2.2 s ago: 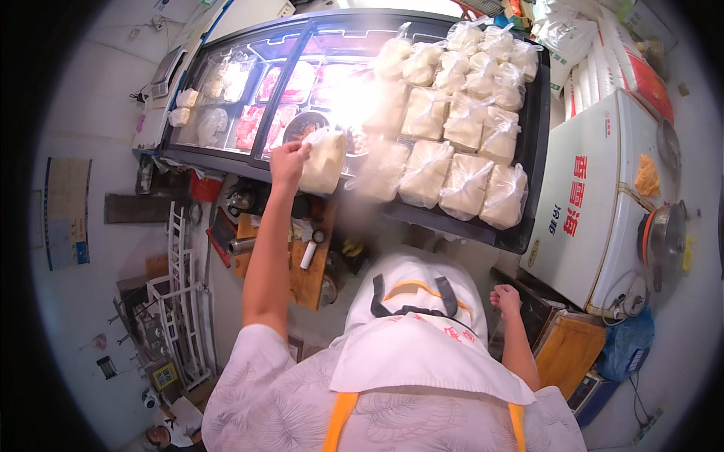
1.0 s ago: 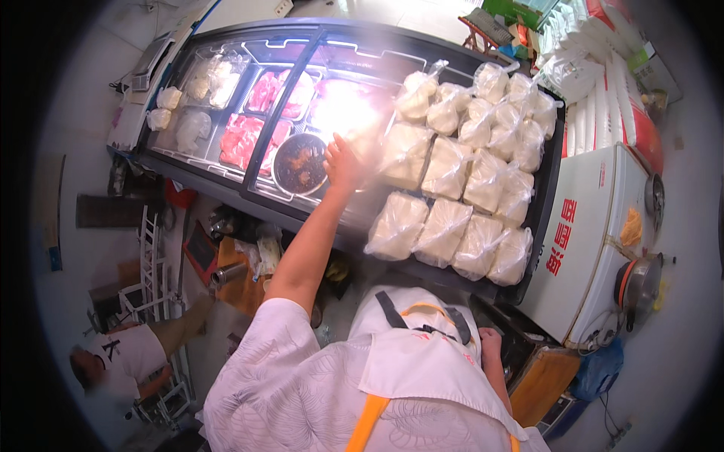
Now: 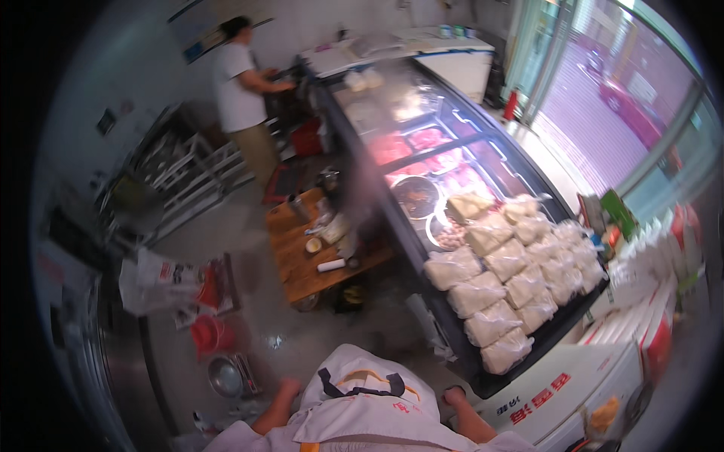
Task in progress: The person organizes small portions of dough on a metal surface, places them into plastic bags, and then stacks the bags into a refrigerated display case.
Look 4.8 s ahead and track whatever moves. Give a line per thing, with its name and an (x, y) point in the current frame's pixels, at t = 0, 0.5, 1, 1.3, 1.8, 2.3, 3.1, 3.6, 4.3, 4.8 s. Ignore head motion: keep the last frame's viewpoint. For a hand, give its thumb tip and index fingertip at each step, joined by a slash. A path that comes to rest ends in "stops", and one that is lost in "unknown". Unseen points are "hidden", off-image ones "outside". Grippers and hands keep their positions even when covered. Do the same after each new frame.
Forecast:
left hand: (301, 384)/(301, 383) (291, 419)/(290, 419) (242, 367)/(242, 368) (234, 368)/(233, 367) (200, 328)/(201, 330) (179, 241)/(180, 242) (183, 206)/(185, 204) (202, 172)/(202, 172) (232, 141)/(232, 144) (277, 117)/(276, 119)
right hand: (443, 394)/(445, 398) (399, 361)/(401, 366) (315, 332)/(321, 335) (295, 323)/(305, 324) (243, 255)/(245, 259) (240, 265)/(248, 271) (227, 207)/(227, 210) (205, 220)/(205, 223) (222, 201)/(221, 204) (251, 178)/(249, 179)

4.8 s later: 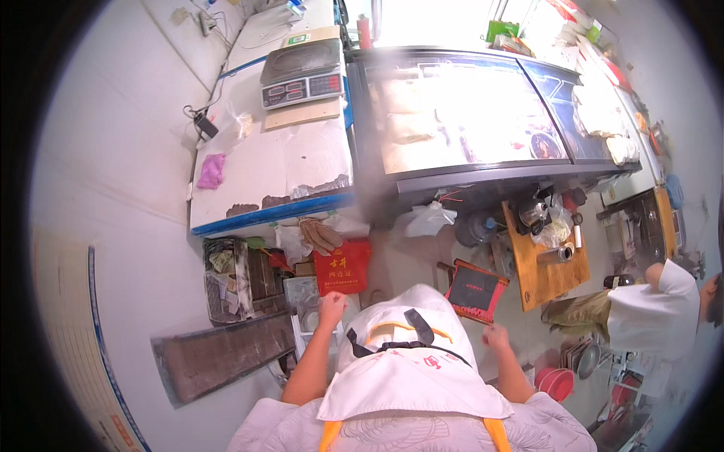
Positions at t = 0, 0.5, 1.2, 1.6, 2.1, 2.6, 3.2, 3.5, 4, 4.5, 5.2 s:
small tied bag of dough wrappers: (409, 155) (409, 155) (417, 130) (479, 136) (517, 137) (538, 142) stops
sliding glass lid with black handle: (464, 115) (464, 115) (464, 115) (457, 121) (481, 116) (506, 118) (503, 109) stops
clear bag of noodles: hidden hidden hidden hidden (461, 76) (461, 76) (451, 95) (446, 83) (431, 75) (428, 70) (430, 82)
left hand: (344, 296)/(344, 299) (369, 208)/(370, 209) (377, 132)/(375, 130) (377, 129)/(373, 123) (411, 126)/(411, 120) (477, 123)/(474, 118) (440, 107)/(436, 102) (429, 106)/(434, 103) (410, 102)/(415, 101) (405, 96)/(413, 101) (419, 102)/(425, 106)
right hand: (484, 333)/(484, 337) (441, 159)/(444, 148) (433, 129)/(428, 127) (491, 140)/(487, 134) (532, 141)/(533, 138) (550, 145)/(552, 145) (513, 134)/(513, 132) (475, 125)/(475, 121) (433, 100)/(437, 103) (440, 90)/(435, 92) (426, 100)/(422, 104)

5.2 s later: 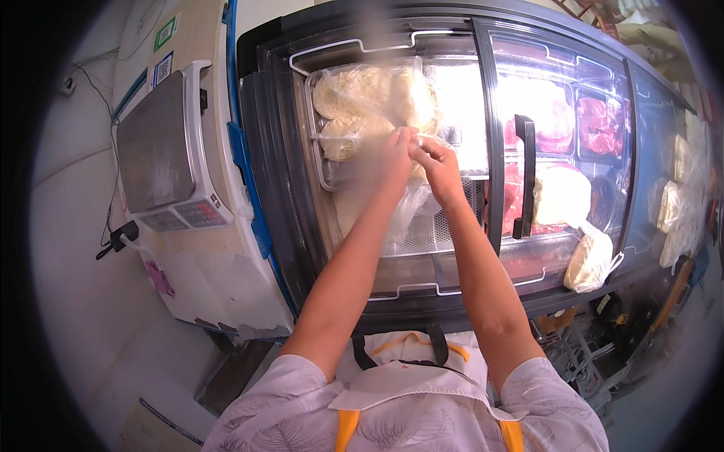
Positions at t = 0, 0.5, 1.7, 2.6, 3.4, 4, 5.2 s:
left hand: (405, 130)/(418, 133) (410, 138)/(411, 136) (390, 82)/(393, 79) (380, 80)/(380, 79) (399, 115)/(386, 101) (391, 75)/(388, 74) (352, 132)/(351, 121)
right hand: (416, 144)/(408, 145) (414, 149)/(412, 153) (440, 121)/(435, 108) (442, 121)/(437, 108) (419, 106)/(421, 95) (422, 121)/(431, 105) (433, 110)/(435, 103)

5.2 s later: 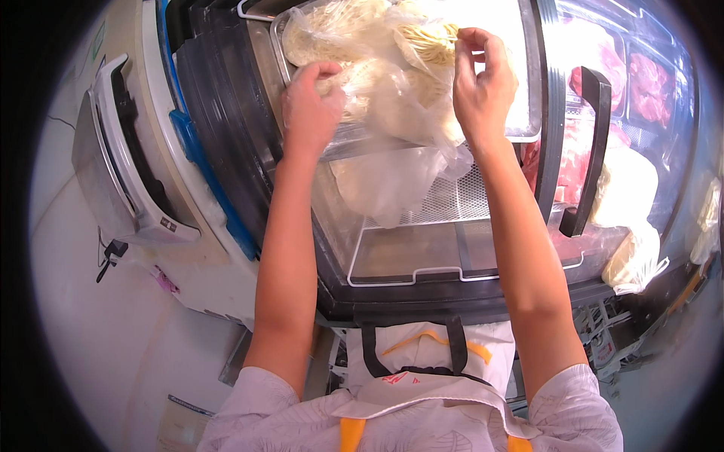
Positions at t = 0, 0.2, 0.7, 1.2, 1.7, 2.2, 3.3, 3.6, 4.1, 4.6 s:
clear bag of noodles: (334, 32) (334, 32) (334, 32) (334, 32) (334, 32) (334, 32) (334, 32) (334, 32) (316, 45) (297, 46)
clear bag of noodles: (353, 93) (351, 88) (342, 91) (340, 93) (325, 106) (325, 101) (337, 104) (333, 104) (313, 105) (321, 112)
left hand: (340, 83)/(336, 69) (333, 107)/(332, 91) (328, 118)/(314, 106) (314, 113)/(319, 106) (251, 140)/(260, 125) (269, 132)/(271, 101) (256, 117)/(274, 87) (255, 121)/(270, 87) (250, 118)/(264, 92) (255, 119)/(272, 102)
right hand: (457, 46)/(460, 37) (402, 104)/(388, 86) (362, 99)/(360, 89) (365, 94)/(362, 87) (397, 96)/(394, 89) (422, 105)/(375, 92) (354, 120)/(349, 108) (358, 124)/(347, 107) (338, 42)/(338, 18) (331, 91)/(338, 76)

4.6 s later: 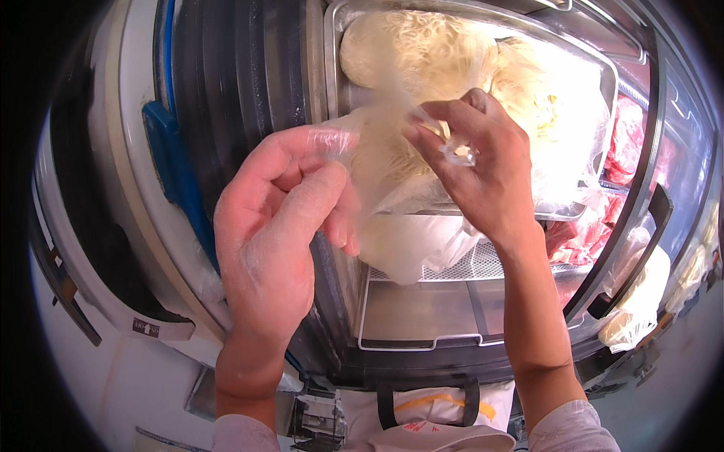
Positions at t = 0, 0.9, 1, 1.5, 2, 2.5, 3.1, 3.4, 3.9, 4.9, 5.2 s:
clear bag of noodles: (414, 54) (444, 66) (443, 64) (456, 59) (448, 84) (623, 409) (580, 341) (576, 344) (573, 335) (576, 338) (579, 340)
clear bag of noodles: (394, 160) (421, 154) stops
empty clear plastic bag: hidden hidden hidden hidden (307, 369) (307, 369) (307, 369) (307, 369) (307, 369) (307, 369) (303, 349)
left hand: (322, 166)/(349, 137) (428, 129)/(431, 66) (418, 120)/(427, 68) (424, 107)/(440, 33) outside unknown
right hand: (418, 135)/(429, 114) (505, 130)/(504, 88) (510, 130)/(510, 89) (491, 141)/(550, 58) (591, 96)/(556, 71) (633, 416)/(635, 405) (610, 345)/(608, 339) (600, 352)/(599, 346) (600, 337)/(601, 331) (583, 370)/(588, 362) (495, 359)/(499, 351)

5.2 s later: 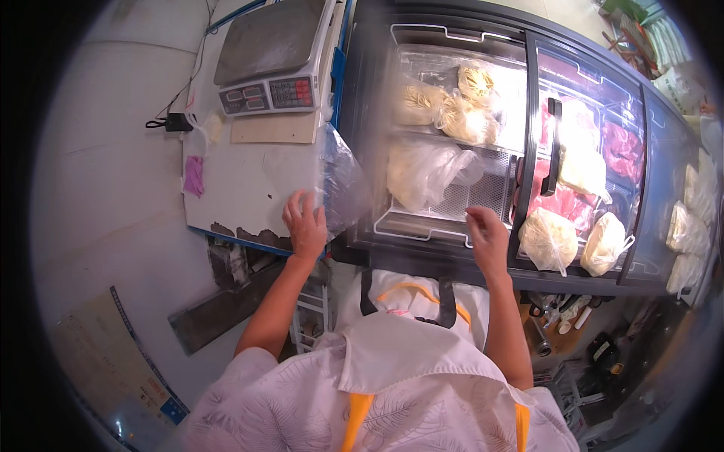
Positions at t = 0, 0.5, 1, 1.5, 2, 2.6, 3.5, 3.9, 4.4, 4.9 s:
clear bag of noodles: (419, 105) (420, 105) (423, 107) (421, 96) (421, 110) (421, 115) (420, 101) (416, 88) outside outside
left hand: (320, 209)/(310, 192) (255, 191)/(244, 170) (370, 138)/(360, 117) (396, 88)/(397, 96) (416, 93)/(422, 93) (416, 92)/(423, 92) (386, 90)/(394, 96) (344, 68)/(358, 72) (74, 312)/(108, 307) (166, 412)/(205, 413)
right hand: (470, 217)/(471, 209) (436, 128)/(448, 103) (432, 130)/(442, 119) (444, 82)/(441, 88) (426, 87)/(424, 88) (421, 91)/(419, 92) (452, 92)/(449, 93) (483, 73)/(466, 72) unknown

